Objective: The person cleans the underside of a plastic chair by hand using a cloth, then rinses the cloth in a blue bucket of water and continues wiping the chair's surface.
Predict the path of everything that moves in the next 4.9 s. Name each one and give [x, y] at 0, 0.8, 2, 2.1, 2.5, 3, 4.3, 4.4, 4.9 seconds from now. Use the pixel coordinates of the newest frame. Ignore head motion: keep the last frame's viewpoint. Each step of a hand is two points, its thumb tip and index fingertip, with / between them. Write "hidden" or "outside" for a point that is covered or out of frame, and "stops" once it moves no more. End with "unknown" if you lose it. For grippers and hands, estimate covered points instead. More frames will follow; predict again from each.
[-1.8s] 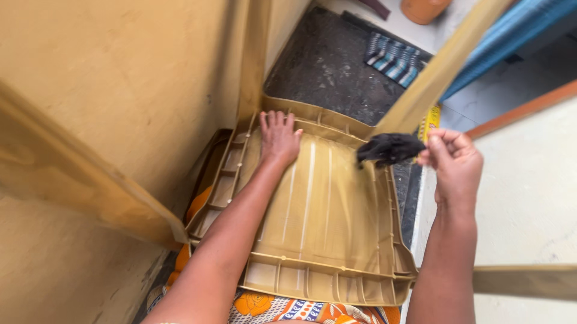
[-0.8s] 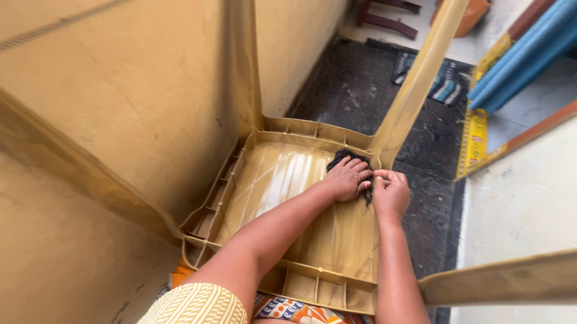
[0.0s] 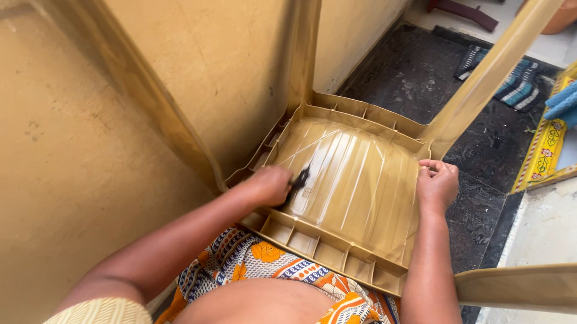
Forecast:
black cloth: [296, 183] [380, 207] [399, 152] [407, 153] [395, 247] [290, 197] [402, 196] [405, 193] [423, 160]
tan plastic chair: [341, 187] [340, 181] [332, 179] [331, 179] [338, 182] [342, 185] [329, 181] [331, 175] [334, 180]
left hand: [288, 187]/[287, 181] [323, 139]/[325, 126] [322, 135]/[321, 134] [321, 135]/[322, 135] [322, 136]/[323, 136] [320, 130]/[322, 132] [380, 164]/[377, 150] [383, 173]/[382, 158] [379, 176]/[379, 165]
right hand: [425, 169]/[422, 165] [430, 165]/[428, 160] [374, 152]/[389, 144] [380, 157]/[400, 150] [392, 247]/[400, 244] [279, 195]/[278, 193] [387, 230]/[386, 213] [401, 214]/[403, 206] [408, 161]/[427, 161]

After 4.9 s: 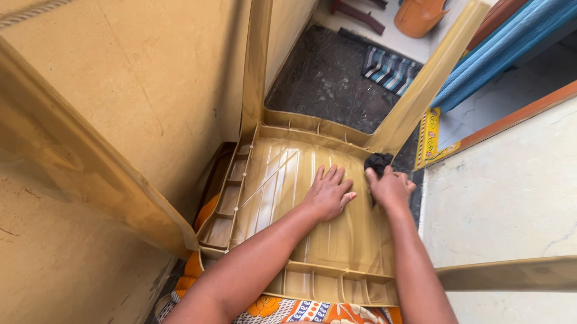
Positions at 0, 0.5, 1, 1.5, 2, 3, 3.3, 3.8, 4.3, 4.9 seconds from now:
black cloth: [378, 165] [388, 180] [389, 182] [395, 208] [400, 234] [375, 221] [361, 189] [258, 137] [250, 137] [245, 138]
tan plastic chair: [308, 205] [305, 204] [304, 203] [309, 202] [308, 204] [300, 213] [312, 215] [315, 219] [305, 201] [306, 204]
left hand: [355, 195]/[350, 181] [355, 193]/[350, 181] [352, 193]/[348, 179] [352, 195]/[351, 180] [352, 197]/[349, 186] [362, 215]/[364, 200] [351, 204]/[352, 189] [249, 122]/[254, 117] [241, 128]/[244, 122] [231, 127]/[232, 128]
right hand: [370, 171]/[385, 167] [404, 175]/[405, 174] [396, 181]/[400, 182] [396, 190]/[396, 188] [404, 235]/[397, 222] [408, 192]/[405, 182] [411, 190]/[408, 182] [381, 160]/[376, 156] [316, 158]/[309, 156] [319, 158]/[314, 157]

